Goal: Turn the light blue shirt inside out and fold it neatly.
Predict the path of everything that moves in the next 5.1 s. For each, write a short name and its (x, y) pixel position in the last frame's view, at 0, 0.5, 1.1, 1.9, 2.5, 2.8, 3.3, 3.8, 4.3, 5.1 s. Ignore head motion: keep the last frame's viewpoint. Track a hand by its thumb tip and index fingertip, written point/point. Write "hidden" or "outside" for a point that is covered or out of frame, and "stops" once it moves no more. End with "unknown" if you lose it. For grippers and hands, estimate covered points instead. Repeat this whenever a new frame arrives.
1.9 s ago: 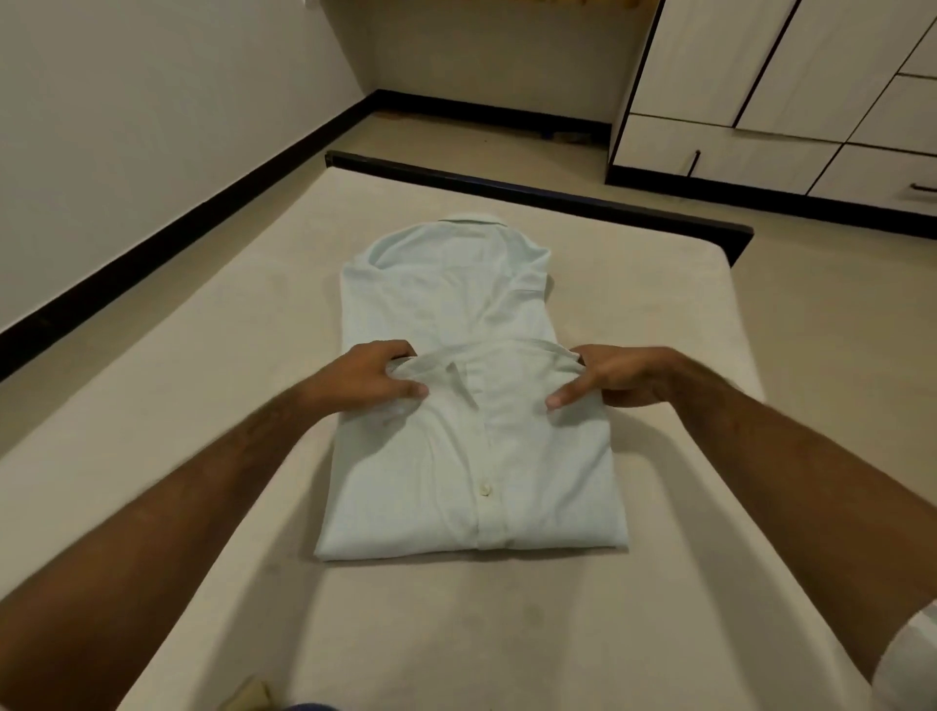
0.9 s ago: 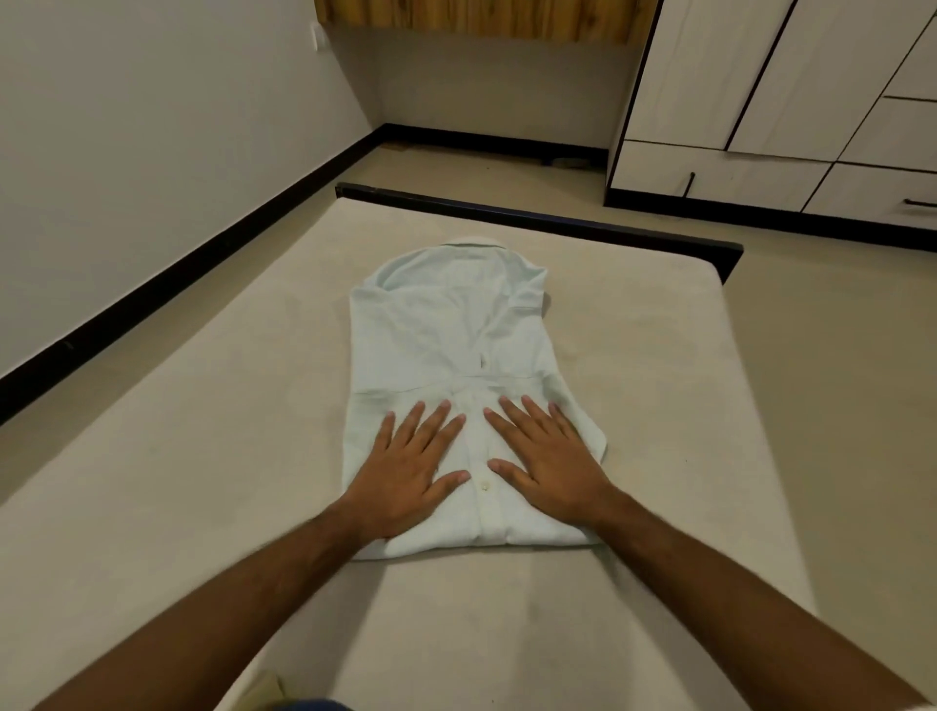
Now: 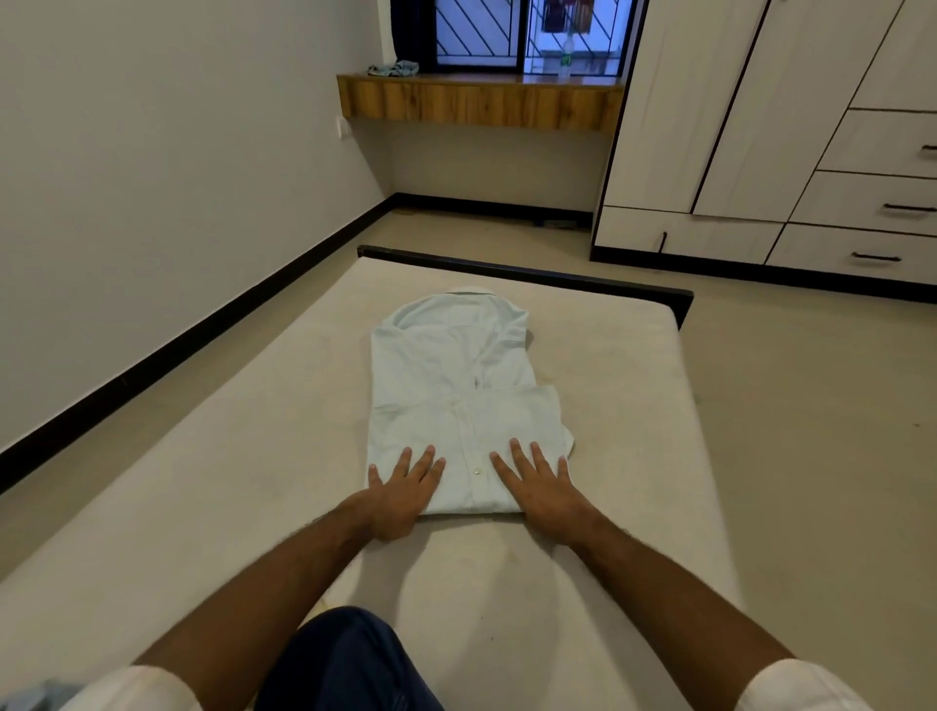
light blue button-up shirt: (461, 406) (462, 468) (462, 392) (452, 384) (415, 347) (424, 454) (419, 454) (438, 456) (442, 448) (430, 450)
left hand: (401, 513)/(436, 461) (380, 542)/(420, 543) (388, 341)/(375, 335) (417, 384)/(408, 385) (484, 246)/(501, 270) (354, 409)/(354, 394) (335, 438)/(306, 436) (478, 389)/(486, 377) (497, 376)/(481, 380) (444, 381)/(437, 369)
right hand: (526, 498)/(500, 453) (558, 554)/(503, 528) (531, 348)/(523, 335) (471, 390)/(487, 357) (489, 331)/(461, 327) (526, 416)/(520, 445) (496, 414)/(498, 408) (505, 415)/(500, 414) (496, 419)/(500, 407) (488, 421)/(502, 431)

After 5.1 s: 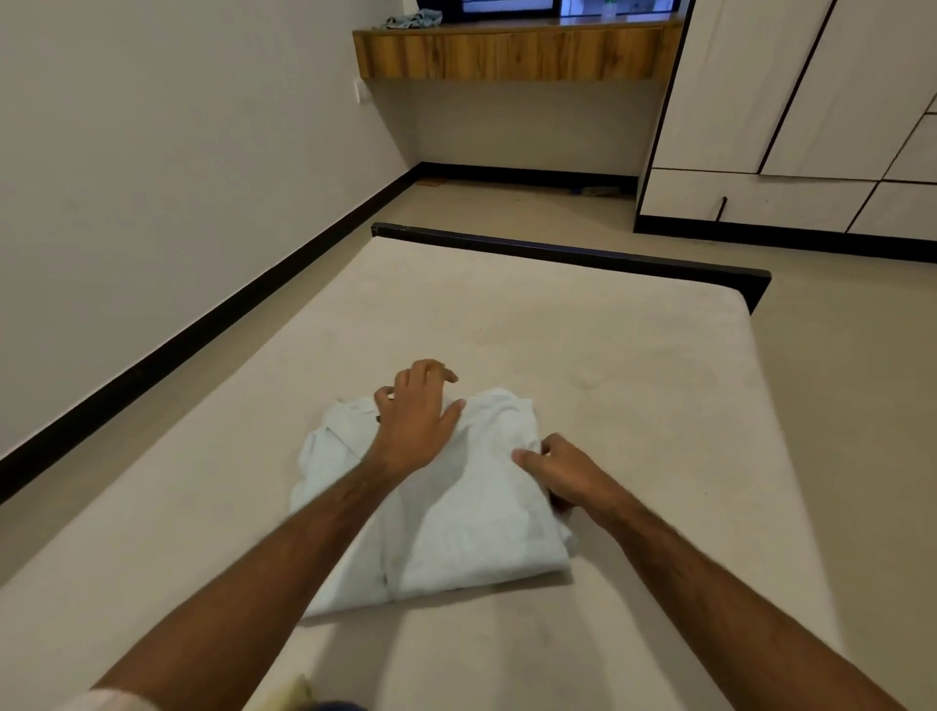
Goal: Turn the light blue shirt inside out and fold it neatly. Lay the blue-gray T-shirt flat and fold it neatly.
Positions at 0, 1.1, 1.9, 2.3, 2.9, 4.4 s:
light blue button-up shirt: (436, 501) (452, 460) (660, 297) (667, 290) (664, 324) (664, 324)
left hand: (460, 398)/(452, 381) (394, 380)/(397, 399) (613, 313)/(618, 292) (610, 332)/(602, 309) (505, 466)/(489, 431) outside
right hand: (515, 447)/(533, 457) (549, 384)/(550, 384) (682, 312)/(704, 295) (684, 318)/(698, 311) (544, 490)/(561, 445) outside/(5, 533)

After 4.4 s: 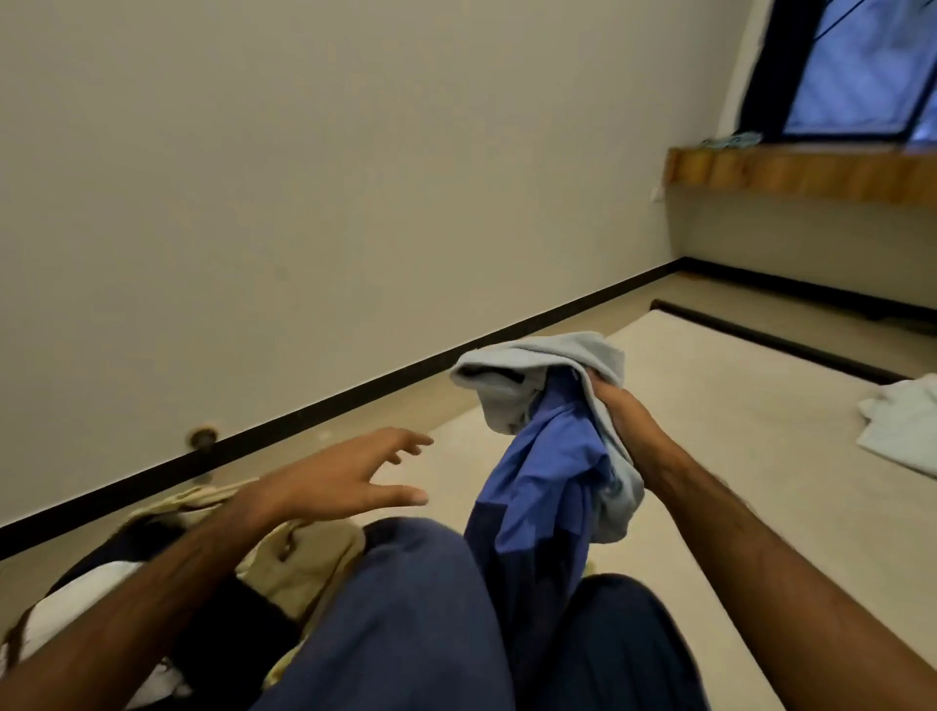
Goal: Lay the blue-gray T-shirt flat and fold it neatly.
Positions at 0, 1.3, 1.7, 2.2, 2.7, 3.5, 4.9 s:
blue, gray and navy T-shirt: (549, 469) (655, 505) (662, 513) (718, 514) (768, 489) (750, 515) (835, 372)
left hand: (429, 501)/(435, 449) (639, 504)/(643, 473) (675, 483)/(678, 454) (778, 482)/(740, 473) (815, 359)/(781, 282) (816, 385)/(810, 371) (792, 195)/(800, 207)
right hand: (571, 369)/(563, 387) (735, 448)/(746, 411) (727, 500)/(778, 496) (817, 442)/(798, 439) (899, 388)/(888, 393) (890, 412)/(861, 373) outside

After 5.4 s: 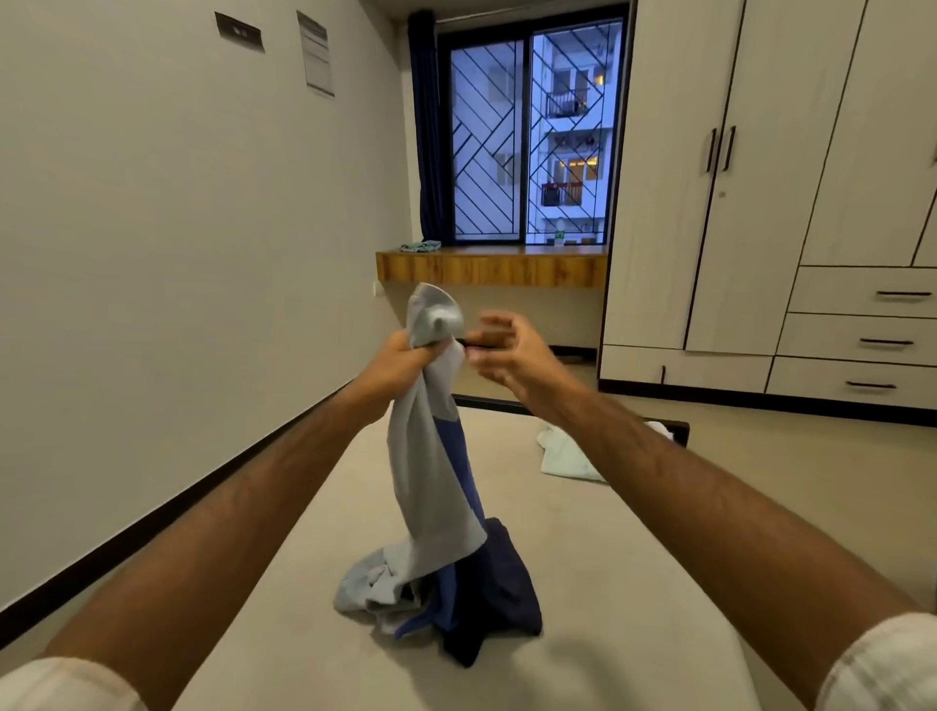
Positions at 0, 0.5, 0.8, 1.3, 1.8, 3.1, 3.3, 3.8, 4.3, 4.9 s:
blue, gray and navy T-shirt: (447, 513) (414, 506) (395, 520) (399, 514) (416, 553) (408, 536) (409, 534) (412, 520) (435, 337) (449, 558)
left hand: (449, 336)/(451, 346) (374, 335)/(397, 339) (358, 347)/(388, 352) (359, 393)/(344, 383) (419, 464)/(414, 474) (422, 419)/(402, 427) (412, 447)/(383, 444) (286, 453)/(286, 451) (312, 275)/(323, 258) (291, 652)/(307, 622)
right hand: (466, 365)/(474, 328) (416, 449)/(424, 436) (377, 472)/(381, 456) (439, 444)/(432, 443) (431, 441)/(422, 452) (484, 456)/(476, 454) (515, 442)/(491, 442) (531, 453)/(539, 457) (578, 251)/(557, 246) (591, 642)/(582, 642)

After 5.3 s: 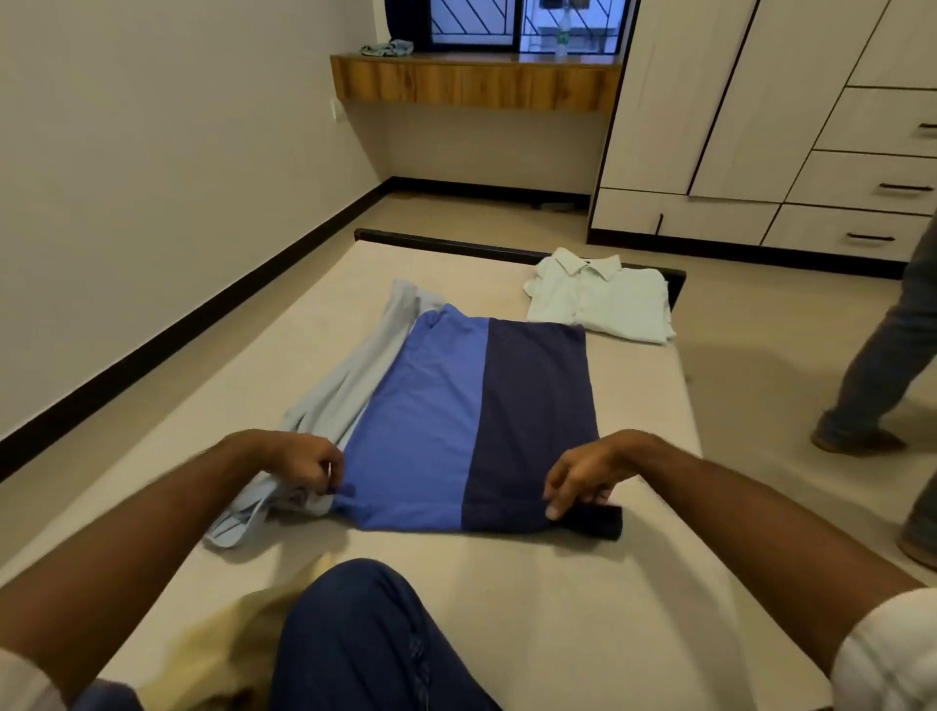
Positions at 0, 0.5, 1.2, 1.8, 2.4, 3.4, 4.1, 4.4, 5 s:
blue, gray and navy T-shirt: (439, 425) (451, 437) (459, 436) (452, 431) (488, 424) (487, 449) (476, 431) (469, 443) (475, 434)
left hand: (320, 490)/(332, 490) (494, 408)/(479, 388) (507, 397)/(503, 371) (613, 561)/(604, 518) (668, 551)/(663, 554) (375, 424)/(361, 406) (311, 396)/(282, 405) (294, 474)/(257, 489) (266, 490)/(258, 515)
right hand: (549, 509)/(554, 511) (571, 372)/(578, 349) (599, 341)/(624, 327) (584, 368)/(594, 353) (636, 376)/(643, 350) (469, 415)/(468, 390) (431, 409)/(441, 381) (412, 442)/(426, 407) (357, 569)/(325, 512)

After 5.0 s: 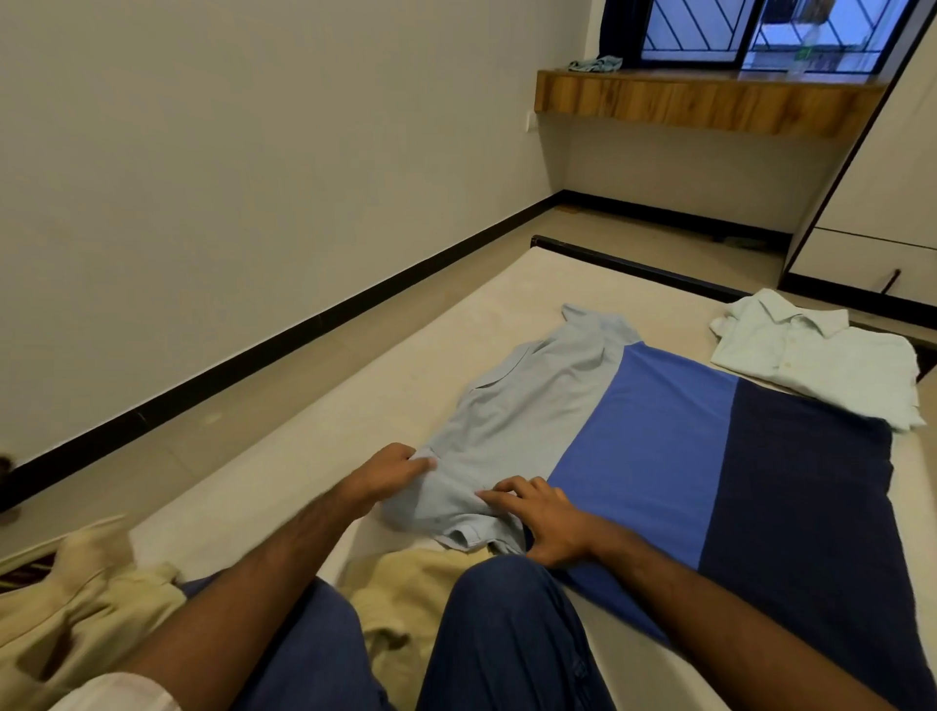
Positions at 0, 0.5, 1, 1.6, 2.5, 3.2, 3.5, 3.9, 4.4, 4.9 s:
blue, gray and navy T-shirt: (651, 469) (649, 462) (650, 467) (636, 431) (650, 440) (630, 482) (630, 482) (639, 476) (635, 474) (642, 468)
left hand: (439, 459)/(427, 478) (404, 467)/(401, 455) (547, 346)/(542, 336) (548, 313)/(548, 322) (554, 333)/(538, 344) (525, 356)/(521, 334) (518, 466)/(541, 454) (541, 520)/(529, 527) (541, 565)/(545, 544) (511, 534)/(509, 524)
right hand: (503, 563)/(481, 497) (536, 524)/(491, 525) (605, 395)/(593, 379) (610, 322)/(617, 319) (637, 329)/(644, 330) (687, 394)/(699, 377) (733, 545)/(732, 506) (753, 701)/(723, 634) outside/(819, 705) (894, 701)/(864, 687)

